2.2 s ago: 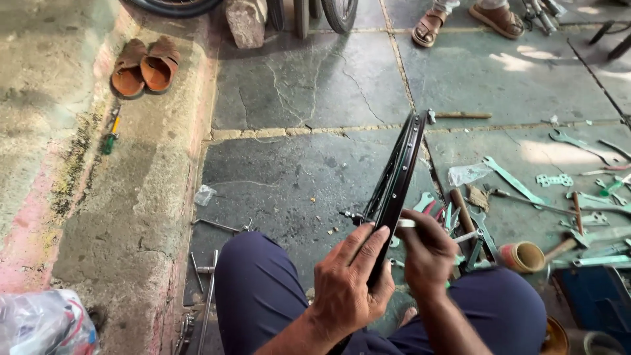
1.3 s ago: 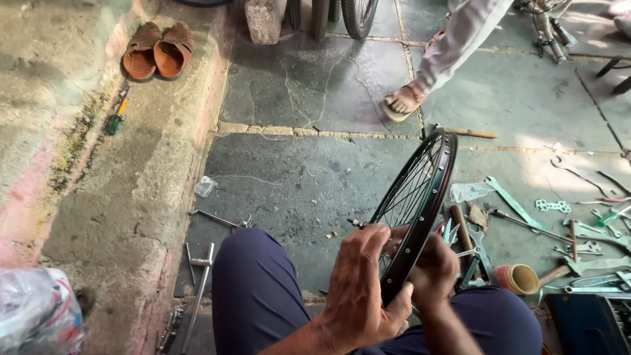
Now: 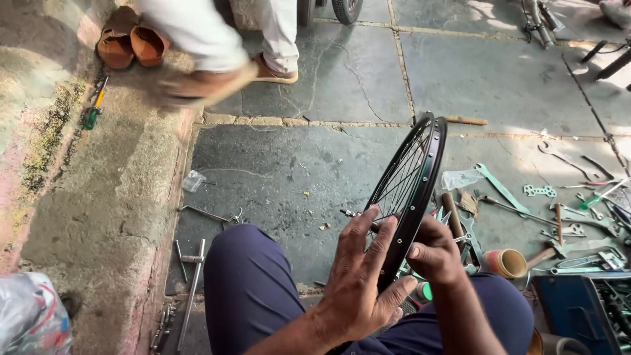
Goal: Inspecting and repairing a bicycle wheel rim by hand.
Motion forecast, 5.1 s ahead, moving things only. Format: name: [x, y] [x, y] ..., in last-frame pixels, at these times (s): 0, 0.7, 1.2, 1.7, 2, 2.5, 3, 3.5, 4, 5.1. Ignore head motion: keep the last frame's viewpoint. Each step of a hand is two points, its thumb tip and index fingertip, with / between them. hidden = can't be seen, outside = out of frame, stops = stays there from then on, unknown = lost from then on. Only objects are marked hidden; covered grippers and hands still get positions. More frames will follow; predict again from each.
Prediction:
black spoked bicycle wheel: [400, 205] [395, 206] [395, 203] [397, 205] [399, 207] [404, 203] [408, 204] [408, 205] [411, 205] [402, 228]
small metal spoke wrench: hidden hidden [401, 249] [406, 241] hidden hidden hidden hidden hidden [431, 254]
left hand: [411, 283]/[388, 218] [396, 276]/[376, 217] [398, 276]/[378, 216] [399, 275]/[380, 216] [401, 278]/[382, 219] [401, 276]/[384, 216] [393, 281]/[389, 254] [411, 255]/[403, 223] [388, 231]/[397, 213] [399, 224]/[418, 225]
right hand: [411, 249]/[402, 234] [371, 242]/[370, 222] [382, 232]/[399, 230] [386, 253]/[388, 225] [379, 249]/[374, 221] [397, 251]/[381, 234] [407, 220]/[397, 213] [401, 228]/[393, 213] [404, 241]/[412, 208] [401, 248]/[415, 216]

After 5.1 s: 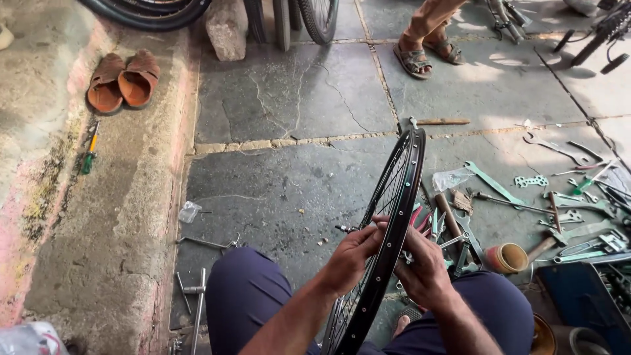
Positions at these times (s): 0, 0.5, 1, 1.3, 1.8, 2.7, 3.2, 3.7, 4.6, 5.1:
black spoked bicycle wheel: [380, 234] [383, 233] [387, 232] [387, 235] [388, 232] [384, 232] [385, 232] [386, 230] [375, 209] [361, 215]
small metal spoke wrench: [405, 256] [406, 257] [406, 258] [409, 254] [409, 252] [408, 249] [406, 246] [404, 242] [383, 239] hidden
left hand: [378, 230]/[398, 229] [375, 232]/[393, 231] [374, 233]/[388, 236] [370, 240]/[388, 235] [378, 232]/[397, 231] [362, 234]/[387, 234] [369, 235]/[383, 244] [354, 262]/[361, 250] [373, 267]/[354, 224] [376, 276]/[341, 227]
right hand: [377, 254]/[386, 221] [382, 253]/[383, 220] [387, 256]/[390, 220] [379, 250]/[389, 230] [389, 255]/[384, 220] [377, 250]/[386, 225] [391, 256]/[387, 218] [390, 240]/[389, 226] [383, 237]/[380, 227] [370, 244]/[373, 228]

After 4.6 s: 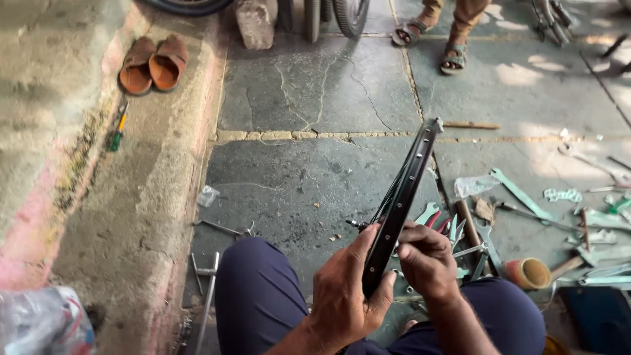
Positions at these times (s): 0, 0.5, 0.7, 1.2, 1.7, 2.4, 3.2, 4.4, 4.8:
black spoked bicycle wheel: [396, 215] [382, 220] [380, 223] [377, 220] [380, 218] [391, 211] [390, 217] [391, 220] [396, 228]
left hand: [389, 274]/[373, 228] [392, 285]/[359, 231] [392, 290]/[360, 234] [390, 289]/[358, 235] [390, 295]/[363, 243] [388, 279]/[379, 241] [392, 284]/[369, 235] [394, 288]/[372, 241] [388, 309]/[379, 273]
right hand: [401, 243]/[398, 233] [386, 249]/[391, 233] [395, 254]/[406, 245] [390, 253]/[381, 232] [394, 254]/[402, 244] [403, 243]/[390, 240] [384, 257]/[382, 233] [387, 259]/[377, 236] [404, 243]/[395, 227]

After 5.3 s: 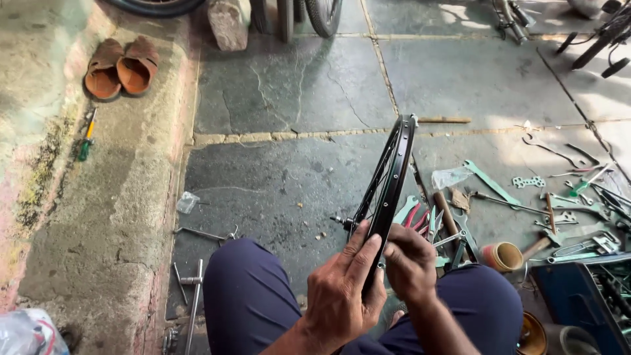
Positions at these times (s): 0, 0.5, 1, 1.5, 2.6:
small metal spoke wrench: [383, 262] [393, 255] [384, 252] [374, 248] hidden
left hand: [378, 275]/[373, 235] [384, 278]/[356, 229] [392, 281]/[369, 230] [378, 277]/[360, 233] [376, 279]/[361, 236]
right hand: [390, 246]/[386, 234] [373, 244]/[379, 231] [391, 255]/[379, 232] [352, 248]/[351, 221] [392, 254]/[374, 233]

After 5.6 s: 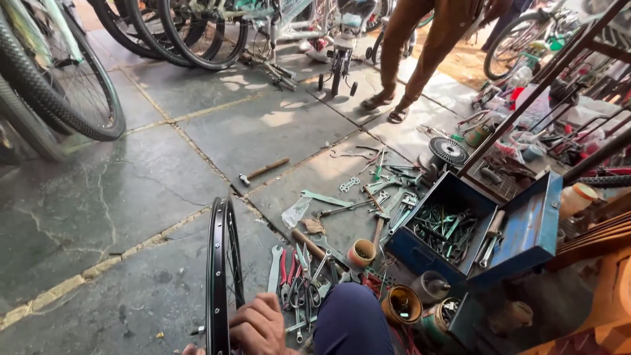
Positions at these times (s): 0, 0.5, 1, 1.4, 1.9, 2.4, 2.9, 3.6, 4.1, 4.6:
black spoked bicycle wheel: hidden [219, 304] [202, 316] [212, 321] [219, 306] [217, 340] [214, 341] [218, 345] [221, 346] [223, 343]
small metal spoke wrench: hidden hidden hidden [227, 333] hidden hidden hidden hidden [249, 342] [249, 341]
right hand: [225, 340]/[233, 333] [242, 342]/[221, 333] [222, 352]/[232, 333] [237, 341]/[227, 334] [232, 336]/[219, 326] [227, 348]/[218, 316] [218, 348]/[214, 331] outside/[209, 326] outside/[218, 328] outside/[211, 328]

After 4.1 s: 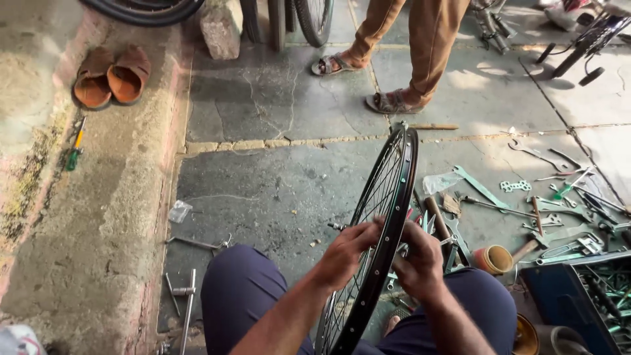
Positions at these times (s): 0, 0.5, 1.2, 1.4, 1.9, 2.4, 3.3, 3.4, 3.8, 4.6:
black spoked bicycle wheel: [371, 239] [372, 237] [372, 235] [374, 235] [376, 237] [396, 229] [404, 225] [399, 222] [391, 225] [379, 220]
small metal spoke wrench: [402, 249] [402, 249] [402, 248] hidden hidden hidden [381, 256] [381, 253] [384, 263] hidden
left hand: [373, 227]/[393, 227] [374, 226]/[394, 224] [374, 225]/[393, 230] [368, 236]/[387, 231] [376, 228]/[397, 225] [399, 298]/[391, 261] [388, 290]/[377, 259] [386, 287]/[375, 259] [386, 285]/[372, 256] [384, 281]/[356, 233]
right hand: [374, 247]/[382, 223] [377, 253]/[376, 220] [383, 249]/[382, 214] [372, 238]/[386, 223] [377, 256]/[377, 229] [405, 239]/[396, 224] [396, 255]/[380, 247] [394, 254]/[380, 244] [389, 258]/[381, 250] [381, 249]/[388, 227]

